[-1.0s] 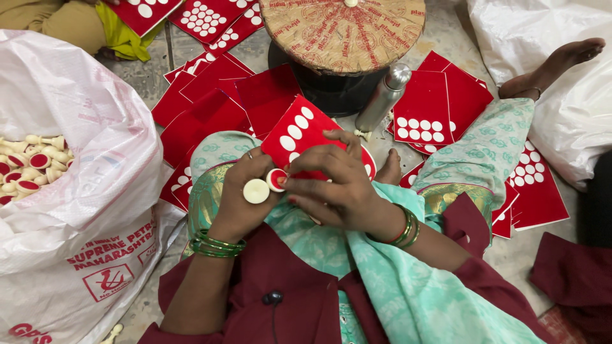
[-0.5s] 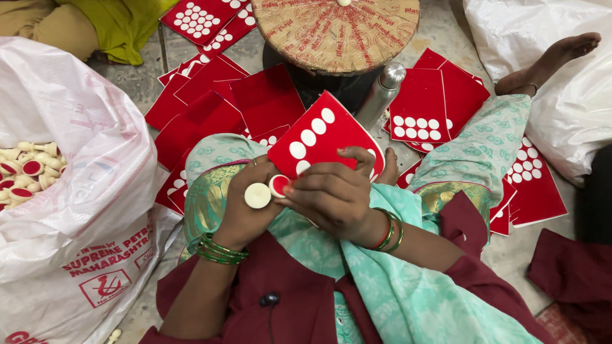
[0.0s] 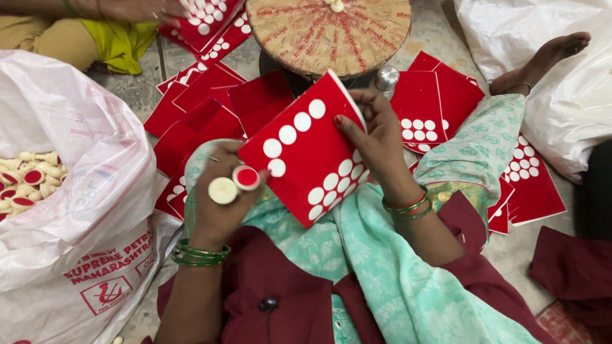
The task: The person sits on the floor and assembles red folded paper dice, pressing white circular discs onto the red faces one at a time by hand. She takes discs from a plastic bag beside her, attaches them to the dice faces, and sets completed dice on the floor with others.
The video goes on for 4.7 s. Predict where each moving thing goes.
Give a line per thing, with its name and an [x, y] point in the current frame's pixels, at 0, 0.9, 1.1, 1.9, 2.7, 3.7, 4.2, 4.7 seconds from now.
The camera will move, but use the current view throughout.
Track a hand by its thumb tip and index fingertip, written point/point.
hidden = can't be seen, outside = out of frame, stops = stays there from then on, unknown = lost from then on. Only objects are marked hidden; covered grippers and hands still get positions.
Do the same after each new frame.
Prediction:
red sticker sheet with white circles: [308, 148] [276, 141] [261, 164] [288, 158] [278, 155] [303, 171] [320, 164] [305, 166]
pair of cream chess pieces: [234, 184] [235, 178] [240, 185] [265, 184] [271, 187] [282, 197] [214, 190] hidden
left hand: [268, 179]/[251, 176] [270, 175]/[248, 184] [274, 181]/[255, 187] [277, 182]/[260, 179] [282, 186]/[271, 178] [294, 198]/[281, 187] [234, 177]/[236, 173] [195, 151]/[198, 131]
right hand: [339, 117]/[350, 93] [282, 185]/[283, 151] [282, 186]/[278, 163] [311, 158]/[315, 151] [277, 200]/[276, 193] [299, 155]/[292, 145] [329, 129]/[333, 117] [316, 136]/[322, 128]

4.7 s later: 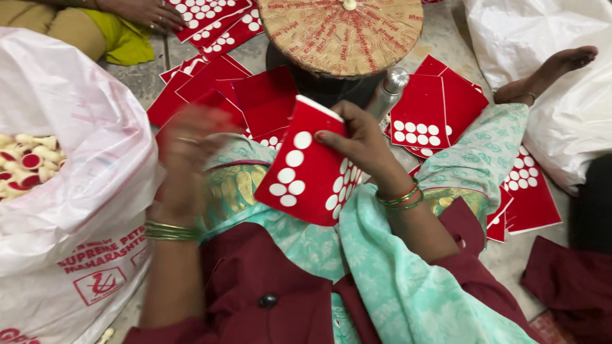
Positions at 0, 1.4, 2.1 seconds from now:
red sticker sheet with white circles: [308, 164] [289, 173] [291, 131]
pair of cream chess pieces: hidden [316, 65] [237, 162]
left hand: [198, 143]/[202, 122] [263, 170]/[266, 155] [252, 159]/[258, 137]
right hand: [321, 134]/[327, 127] [325, 65]/[323, 58] [255, 171]/[252, 156]

